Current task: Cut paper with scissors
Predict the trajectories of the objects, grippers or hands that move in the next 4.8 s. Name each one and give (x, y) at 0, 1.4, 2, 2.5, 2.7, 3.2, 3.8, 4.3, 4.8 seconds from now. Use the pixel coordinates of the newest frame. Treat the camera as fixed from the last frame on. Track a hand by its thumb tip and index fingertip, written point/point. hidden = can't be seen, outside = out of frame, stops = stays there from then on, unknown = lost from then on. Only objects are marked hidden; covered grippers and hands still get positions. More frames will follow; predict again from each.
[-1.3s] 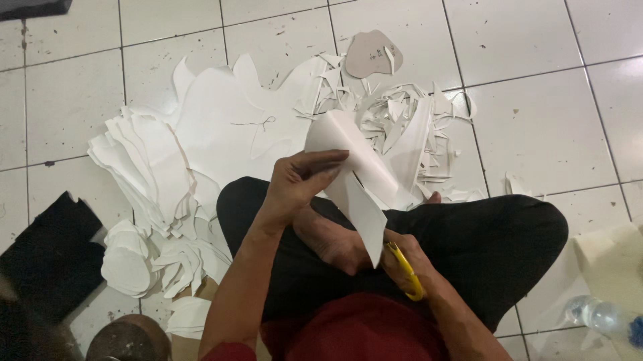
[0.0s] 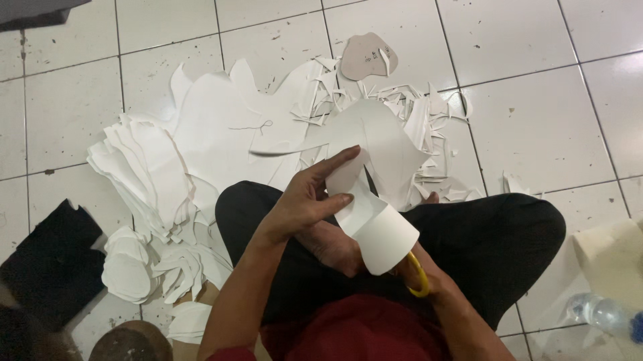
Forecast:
white paper sheet: (370, 170) (366, 157) (352, 167) (348, 157) (347, 155) (346, 161) (342, 163) (250, 104) (332, 155)
yellow-handled scissors: (410, 263) (393, 193) (385, 206) (395, 224) (393, 220) (395, 225) (391, 226) (368, 265) (380, 232)
left hand: (351, 205)/(357, 156) (366, 204)/(369, 157) (353, 188)/(351, 161) (360, 204)/(359, 167) (356, 202)/(360, 168) (354, 199)/(359, 182) (337, 206)/(353, 189) (279, 137)/(264, 105) (337, 183)/(338, 139)
right hand: (373, 256)/(373, 262) (381, 241)/(379, 237) (379, 238)/(374, 219) (383, 231)/(377, 244) (396, 238)/(384, 242) (387, 233)/(387, 247) (388, 240)/(382, 247) (362, 280)/(366, 283) (378, 254)/(373, 257)

